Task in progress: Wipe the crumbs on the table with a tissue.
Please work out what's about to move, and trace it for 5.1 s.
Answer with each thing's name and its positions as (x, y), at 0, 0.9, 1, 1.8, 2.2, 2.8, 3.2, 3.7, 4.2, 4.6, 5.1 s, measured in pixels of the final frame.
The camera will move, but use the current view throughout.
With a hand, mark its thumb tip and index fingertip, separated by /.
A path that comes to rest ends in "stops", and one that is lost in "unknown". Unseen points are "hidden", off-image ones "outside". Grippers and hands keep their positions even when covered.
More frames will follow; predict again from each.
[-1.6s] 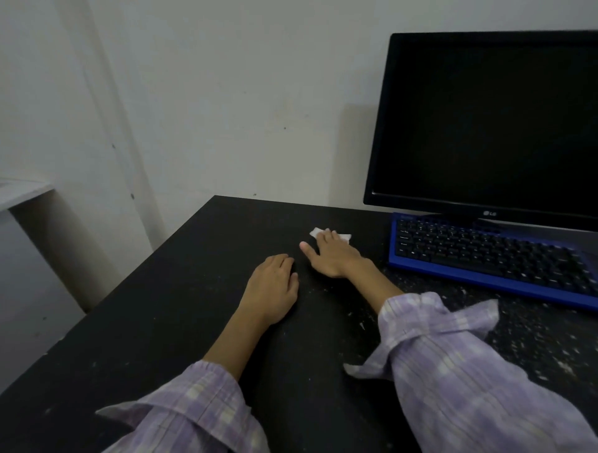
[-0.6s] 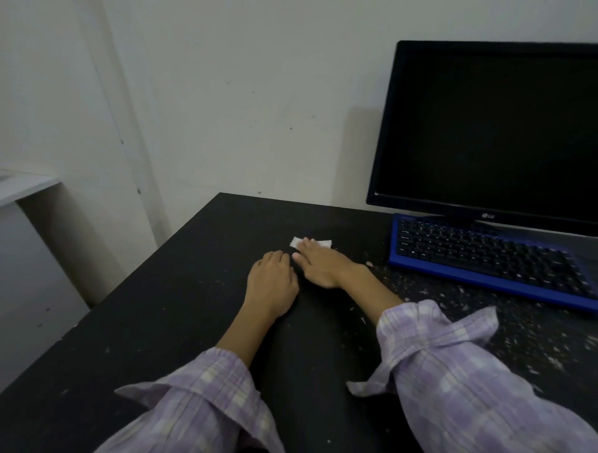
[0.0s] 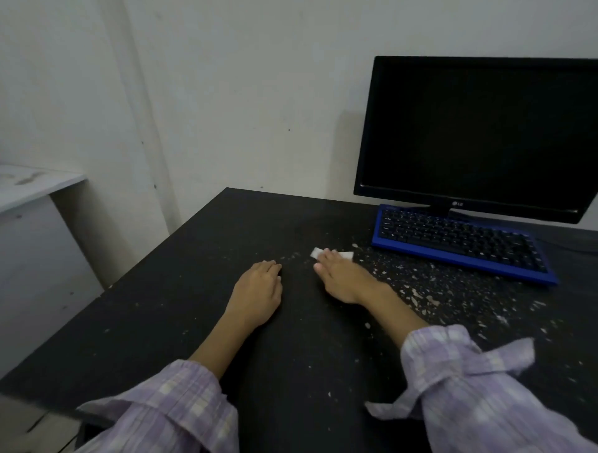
white tissue: (333, 254) (311, 247) (303, 252) (309, 313) (313, 322) (307, 368) (330, 335) (330, 407) (319, 303) (410, 290) (419, 266)
left hand: (280, 275)/(280, 258) (276, 271)/(279, 262) (276, 271)/(278, 263) (276, 298)/(278, 277) (273, 305)/(277, 284) (274, 329)/(278, 305) (269, 325)/(273, 302) (268, 328)/(272, 302) (282, 309)/(282, 288) (358, 297)/(357, 280) (384, 285)/(380, 274)
right hand: (316, 267)/(319, 254) (293, 258)/(299, 244) (287, 266)/(291, 250) (294, 341)/(292, 308) (295, 349)/(295, 315) (295, 405)/(285, 362) (312, 362)/(311, 327) outside/(303, 399) (296, 327)/(303, 298) (386, 302)/(393, 282) (395, 275)/(403, 263)

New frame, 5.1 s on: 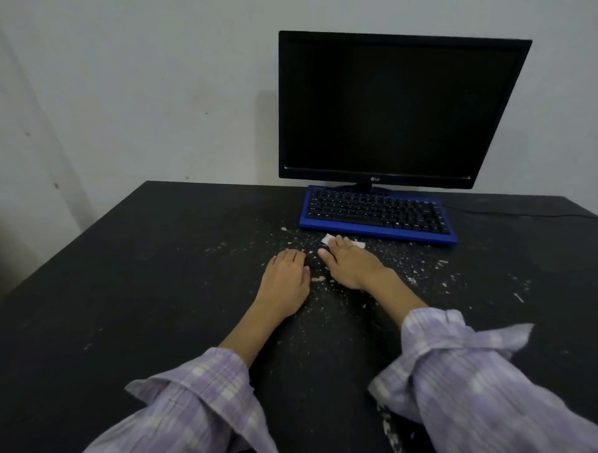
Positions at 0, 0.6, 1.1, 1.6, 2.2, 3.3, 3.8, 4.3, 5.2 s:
white tissue: (343, 242) (386, 253) (421, 245) (378, 242) (346, 241) (479, 238) (475, 235) (469, 266) (503, 337)
left hand: (308, 265)/(306, 254) (318, 257)/(315, 247) (350, 259)/(349, 248) (344, 257)/(344, 246) (328, 256)/(329, 246) (389, 246)/(377, 227) (389, 245)/(374, 227) (392, 249)/(383, 237) (422, 303)/(420, 287)
right hand: (319, 253)/(330, 241) (363, 264)/(370, 248) (392, 253)/(409, 239) (354, 256)/(366, 239) (332, 253)/(330, 239) (446, 244)/(464, 232) (444, 247)/(457, 230) (444, 288)/(448, 261) (489, 361)/(473, 320)

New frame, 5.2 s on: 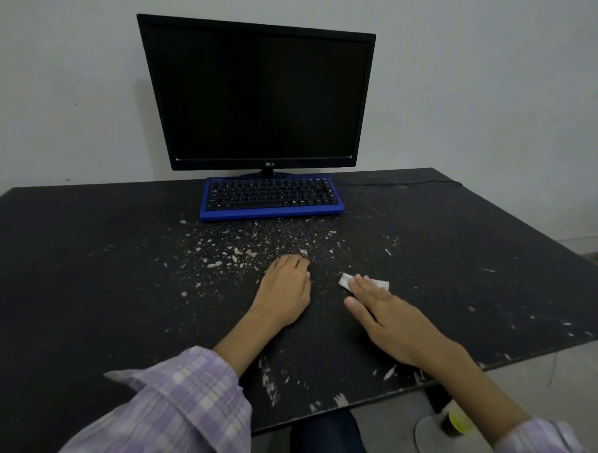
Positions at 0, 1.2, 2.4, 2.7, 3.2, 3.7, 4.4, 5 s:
white tissue: (363, 283) (276, 372) (333, 344) (339, 362) (394, 291) (371, 262) (359, 206) (334, 219)
left hand: (307, 269)/(308, 256) (238, 316)/(247, 292) (251, 315)/(258, 297) (312, 290)/(316, 276) (326, 271)/(327, 257) (327, 258)/(326, 252) (322, 246)/(318, 231) (305, 244)/(301, 233)
right hand: (348, 303)/(348, 275) (270, 429)/(257, 362) (323, 388)/(319, 326) (324, 407)/(322, 352) (378, 313)/(374, 279) (355, 281)/(355, 256) (334, 210)/(348, 203) (313, 224)/(322, 218)

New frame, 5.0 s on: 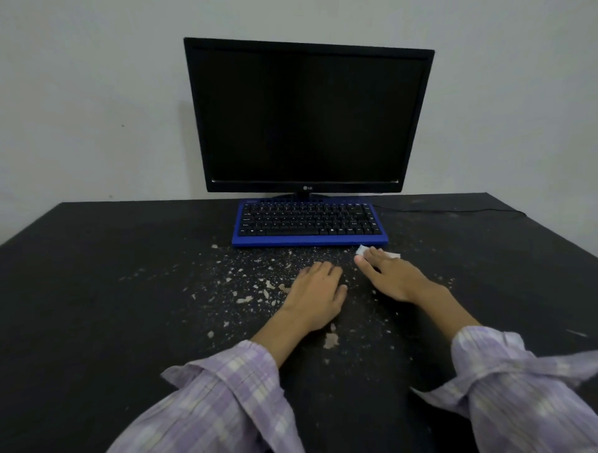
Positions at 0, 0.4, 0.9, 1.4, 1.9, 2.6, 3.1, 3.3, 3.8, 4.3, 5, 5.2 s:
white tissue: (377, 253) (362, 250) (249, 259) (205, 235) (163, 259) (115, 346) outside outside (269, 389) (303, 294) (294, 263) (317, 266)
left hand: (345, 282)/(340, 267) (247, 274)/(247, 258) (210, 272)/(210, 258) (151, 272)/(153, 260) (142, 273)/(144, 267) (103, 335)/(115, 308) (115, 347)/(124, 318) (147, 351)/(157, 322) (233, 327)/(237, 302) (251, 291)/(250, 273) (264, 279)/(264, 264) (264, 279)/(265, 263)
right hand: (354, 259)/(363, 249) (330, 255)/(352, 246) (229, 272)/(243, 257) (182, 247)/(208, 232) (150, 277)/(163, 256) (106, 377)/(117, 334) outside/(119, 434) outside/(117, 442) (248, 431)/(257, 361) (278, 308)/(291, 283) (275, 277)/(283, 258) (299, 281)/(305, 262)

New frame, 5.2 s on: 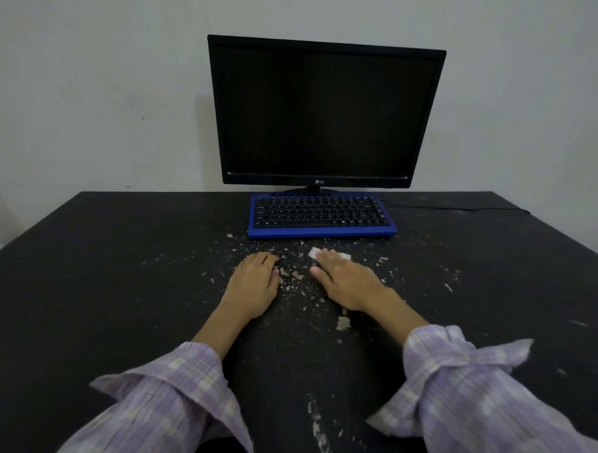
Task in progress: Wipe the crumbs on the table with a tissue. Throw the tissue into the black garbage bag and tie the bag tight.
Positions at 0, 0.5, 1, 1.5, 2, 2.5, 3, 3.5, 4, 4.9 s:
white tissue: (330, 254) (347, 269) (305, 316) (281, 318) (157, 399) outside outside outside hidden hidden
left hand: (278, 266)/(278, 252) (278, 265)/(278, 252) (277, 282)/(282, 271) (288, 301)/(296, 292) (182, 349)/(171, 341) outside outside outside outside outside
right hand: (312, 269)/(316, 252) (328, 282)/(336, 262) (323, 311)/(304, 305) (293, 305)/(297, 294) (180, 332)/(171, 345) outside outside outside outside outside

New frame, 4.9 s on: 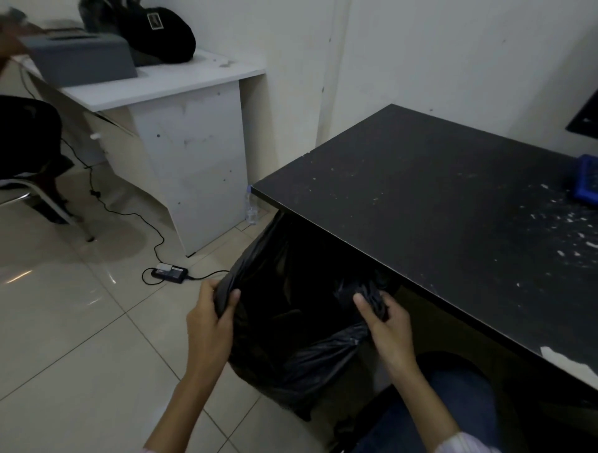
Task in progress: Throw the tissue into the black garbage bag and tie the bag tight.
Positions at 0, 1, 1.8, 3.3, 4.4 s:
black garbage bag: (299, 322) (299, 330) (309, 336) (298, 344) (298, 344)
left hand: (237, 288)/(233, 286) (237, 302)/(224, 288) (285, 246)/(304, 249) (321, 255)/(316, 282) (323, 259)/(311, 264)
right hand: (354, 298)/(354, 292) (359, 345)/(368, 353) (346, 273)/(341, 286) (324, 266)/(320, 262) (297, 301)/(298, 280)

